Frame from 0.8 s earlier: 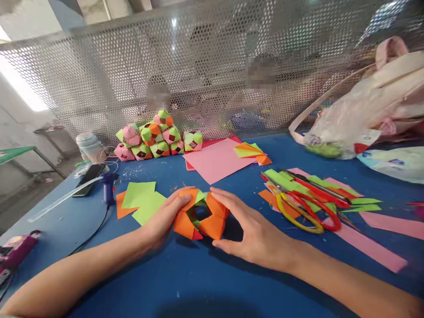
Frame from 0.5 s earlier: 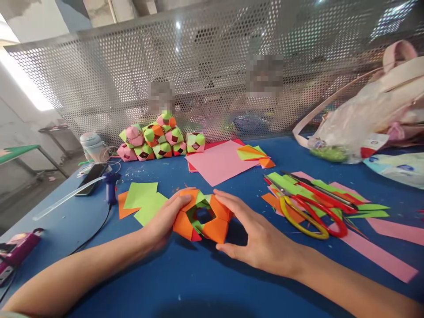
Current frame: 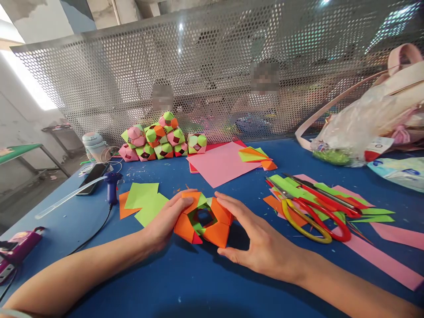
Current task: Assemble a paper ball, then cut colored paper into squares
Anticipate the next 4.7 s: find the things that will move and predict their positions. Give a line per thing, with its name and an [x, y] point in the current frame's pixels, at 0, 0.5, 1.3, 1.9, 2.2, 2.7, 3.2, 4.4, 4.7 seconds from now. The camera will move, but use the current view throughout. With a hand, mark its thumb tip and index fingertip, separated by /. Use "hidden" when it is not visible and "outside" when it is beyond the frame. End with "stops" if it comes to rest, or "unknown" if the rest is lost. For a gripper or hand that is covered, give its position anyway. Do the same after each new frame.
orange, red and green paper ball: [203, 218] [202, 221] [201, 223] [205, 222] [211, 214] [211, 213] [209, 214] stops
left hand: [195, 196]/[200, 196] [197, 201]/[202, 199] [198, 201]/[202, 202] [200, 199]/[198, 185] [209, 232]/[198, 182] [205, 224]/[199, 183] [212, 227]/[199, 184] [195, 207]/[194, 182] [198, 223]/[196, 185]
right hand: [222, 243]/[217, 200] [222, 245]/[215, 204] [222, 249]/[214, 205] [222, 246]/[215, 199] [226, 237]/[218, 191] [230, 234]/[219, 190] [225, 237]/[218, 192] [222, 246]/[219, 192] [223, 245]/[221, 195]

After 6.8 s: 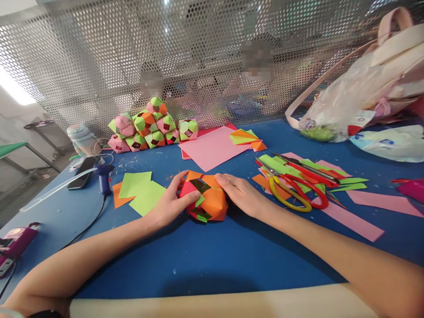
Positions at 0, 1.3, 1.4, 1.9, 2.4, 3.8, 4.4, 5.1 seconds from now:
orange, red and green paper ball: [203, 196] [200, 196] [200, 197] [199, 197] [200, 199] [205, 186] stops
left hand: [200, 189]/[190, 172] [192, 184]/[188, 171] [192, 184]/[188, 171] [192, 183]/[188, 170] [181, 181]/[184, 166] [201, 194]/[188, 169] [201, 195]/[190, 168] [209, 199]/[192, 171]
right hand: [215, 175]/[213, 191] [212, 209]/[203, 177] [212, 208]/[203, 177] [211, 208]/[202, 176] [210, 201]/[202, 174] [211, 200]/[213, 161] [214, 196]/[216, 161] [208, 196]/[217, 161]

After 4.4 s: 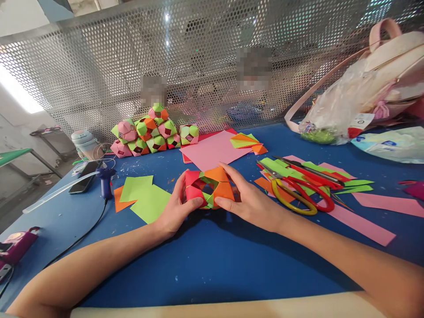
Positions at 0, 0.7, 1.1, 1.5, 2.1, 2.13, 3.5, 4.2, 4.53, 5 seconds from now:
orange, red and green paper ball: [208, 188] [209, 188] [211, 188] [211, 188] [205, 188] [205, 188] [199, 197] [201, 195] [199, 202] [199, 204]
left hand: [203, 197]/[191, 171] [211, 201]/[193, 173] [212, 203]/[193, 172] [212, 204]/[191, 172] [209, 199]/[183, 169] [208, 198]/[183, 169] [185, 197]/[182, 171] [189, 189]/[184, 168] [183, 187]/[191, 175] [190, 189]/[198, 182]
right hand: [216, 198]/[218, 163] [210, 198]/[219, 164] [214, 194]/[221, 163] [213, 196]/[220, 164] [216, 196]/[216, 163] [215, 197]/[216, 163] [220, 223]/[215, 181] [217, 194]/[211, 170] [213, 199]/[207, 178] [210, 202]/[206, 180]

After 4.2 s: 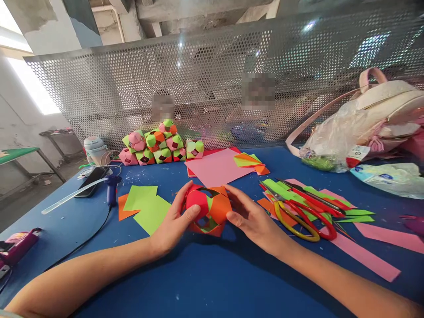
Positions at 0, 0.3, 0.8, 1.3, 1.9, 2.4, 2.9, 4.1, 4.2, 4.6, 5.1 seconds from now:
orange, red and green paper ball: [208, 209] [205, 216] [205, 219] [204, 216] [205, 220] [213, 228] [210, 224] stops
left hand: [198, 203]/[193, 182] [191, 200]/[198, 189] [198, 203]/[205, 196] [203, 223]/[194, 188] [196, 215]/[194, 196] [191, 211]/[199, 204] [197, 213]/[201, 199] [195, 213]/[199, 201] [195, 213]/[198, 201] [195, 212]/[199, 202] [195, 212]/[202, 203]
right hand: [225, 210]/[218, 186] [220, 215]/[213, 193] [217, 218]/[212, 195] [218, 239]/[216, 193] [221, 233]/[216, 196] [222, 224]/[214, 204] [222, 231]/[216, 205] [223, 227]/[217, 200] [223, 226]/[217, 199] [220, 228]/[214, 202] [218, 230]/[211, 203]

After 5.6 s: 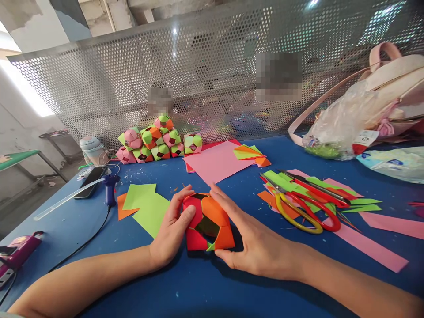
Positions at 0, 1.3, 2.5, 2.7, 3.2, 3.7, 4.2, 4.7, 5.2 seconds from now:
orange, red and green paper ball: [208, 223] [214, 211] [213, 213] [213, 213] [213, 210] [213, 212] [204, 214] [212, 213] [209, 209]
left hand: [192, 206]/[194, 194] [207, 228]/[197, 182] [212, 242]/[197, 185] [215, 248]/[198, 187] [202, 216]/[193, 181] [195, 202]/[193, 181] [181, 188]/[196, 184] [189, 190]/[201, 187] [203, 209]/[198, 186]
right hand: [220, 246]/[211, 190] [227, 220]/[215, 187] [220, 217]/[211, 185] [227, 210]/[215, 184] [226, 212]/[217, 180] [223, 212]/[215, 182] [232, 210]/[216, 184] [221, 208]/[211, 186] [221, 204]/[215, 181]

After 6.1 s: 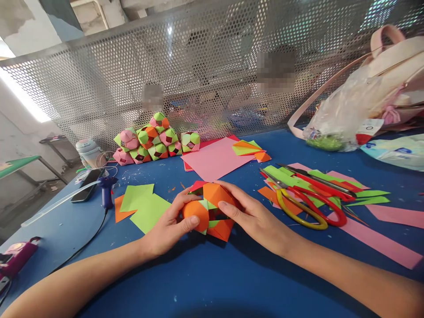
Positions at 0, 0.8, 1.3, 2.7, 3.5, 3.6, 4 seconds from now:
left hand: [199, 218]/[201, 202] [199, 215]/[202, 199] [188, 207]/[199, 188] [194, 198]/[199, 189] stops
right hand: [219, 201]/[211, 184] [221, 201]/[212, 182] [221, 201]/[210, 184] [212, 229]/[214, 182] [217, 227]/[209, 186] unknown

